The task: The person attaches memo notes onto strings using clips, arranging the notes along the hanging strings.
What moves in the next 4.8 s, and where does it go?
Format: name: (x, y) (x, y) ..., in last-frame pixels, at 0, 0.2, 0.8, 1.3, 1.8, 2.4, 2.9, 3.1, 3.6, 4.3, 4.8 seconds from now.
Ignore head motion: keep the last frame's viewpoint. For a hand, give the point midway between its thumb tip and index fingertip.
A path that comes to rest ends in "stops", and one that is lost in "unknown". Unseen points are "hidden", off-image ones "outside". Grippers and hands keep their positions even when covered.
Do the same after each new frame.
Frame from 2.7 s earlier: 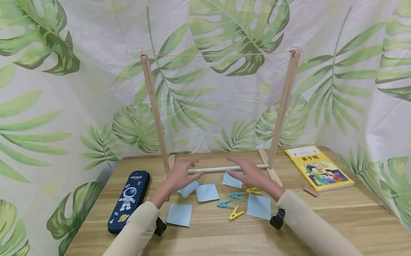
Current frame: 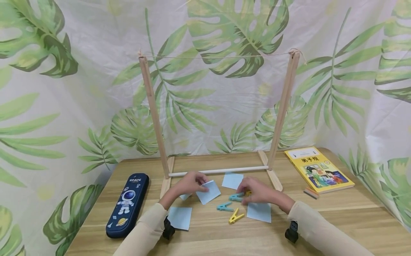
light blue memo note: (208, 192) (206, 186) (197, 160) (181, 138) (167, 101) (162, 81) (161, 79) (162, 78) (162, 75) stops
turquoise plastic clip: (236, 197) (236, 193) (228, 166) (220, 130) (203, 79) (180, 50) (173, 45) (171, 44) (163, 47) (159, 51) (160, 53)
left hand: (201, 186) (198, 181) (186, 158) (168, 135) (152, 101) (145, 83) (144, 81) (144, 80) (144, 76) stops
right hand: (232, 196) (231, 192) (223, 163) (214, 127) (196, 75) (175, 46) (167, 37) (164, 36) (156, 36) (152, 38) (153, 39)

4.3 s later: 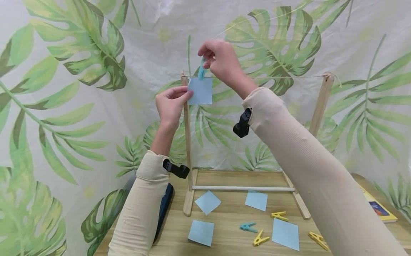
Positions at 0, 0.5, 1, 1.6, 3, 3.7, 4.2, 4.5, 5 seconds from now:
turquoise plastic clip: (202, 70) (202, 72) (200, 75) stops
left hand: (184, 90) (185, 90) (184, 90) (184, 90) (182, 92) (182, 89) (184, 94) (194, 109) (218, 143)
right hand: (197, 59) (197, 60) (195, 64) (192, 67) (189, 71) (193, 68) (216, 73) (234, 89) (253, 139)

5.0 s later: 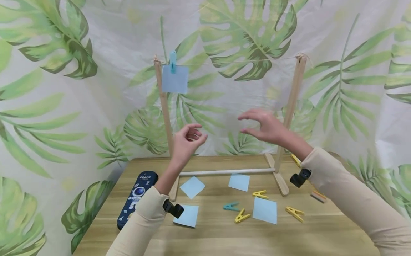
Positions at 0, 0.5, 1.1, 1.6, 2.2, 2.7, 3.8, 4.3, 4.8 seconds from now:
light blue memo note: (187, 215) (187, 215) (187, 215) (187, 215) (186, 215) (187, 213) (186, 215) (186, 215) (191, 197)
turquoise plastic clip: (231, 207) (231, 207) (231, 207) (231, 207) (230, 206) (229, 206) (230, 205) (228, 203) (227, 195)
left hand: (197, 131) (207, 165) (182, 197) (182, 208) (184, 210) (186, 209) (186, 206) (182, 203) (184, 187)
right hand: (231, 125) (242, 161) (233, 186) (227, 198) (224, 205) (224, 205) (226, 205) (223, 200) (222, 191)

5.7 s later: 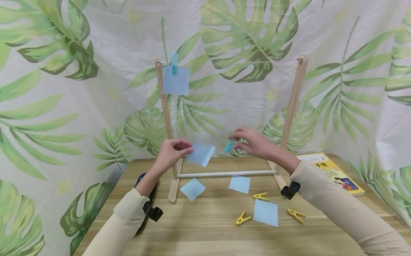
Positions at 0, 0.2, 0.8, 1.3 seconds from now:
light blue memo note: (200, 154) (202, 142) (208, 105) (205, 84)
turquoise plastic clip: (229, 146) (229, 131) (226, 84) (219, 57)
left hand: (186, 148) (187, 137) (189, 101) (186, 82)
right hand: (223, 143) (224, 128) (220, 78) (216, 47)

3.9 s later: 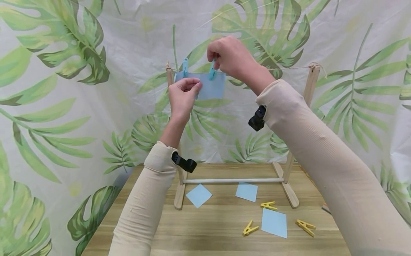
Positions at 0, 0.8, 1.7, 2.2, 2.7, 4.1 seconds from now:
left hand: (194, 83) (194, 84) (192, 83) (189, 85) (195, 111) (252, 205)
right hand: (207, 63) (203, 67) (202, 67) (209, 66) (233, 86) (261, 194)

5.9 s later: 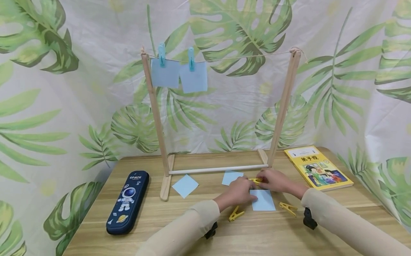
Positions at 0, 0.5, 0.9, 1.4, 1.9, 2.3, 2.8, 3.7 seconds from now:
light blue memo note: (263, 200) (259, 202) (254, 199) (245, 170) (234, 135) (227, 111) (226, 91) (221, 81)
yellow plastic clip: (256, 181) (257, 183) (259, 183) (261, 179) (265, 161) (264, 130) (263, 93) (238, 48)
left hand: (248, 193) (243, 194) (237, 189) (226, 170) (215, 139) (207, 118) (205, 101) (203, 93)
right hand: (249, 182) (250, 182) (252, 183) (254, 175) (258, 155) (257, 126) (258, 87) (232, 40)

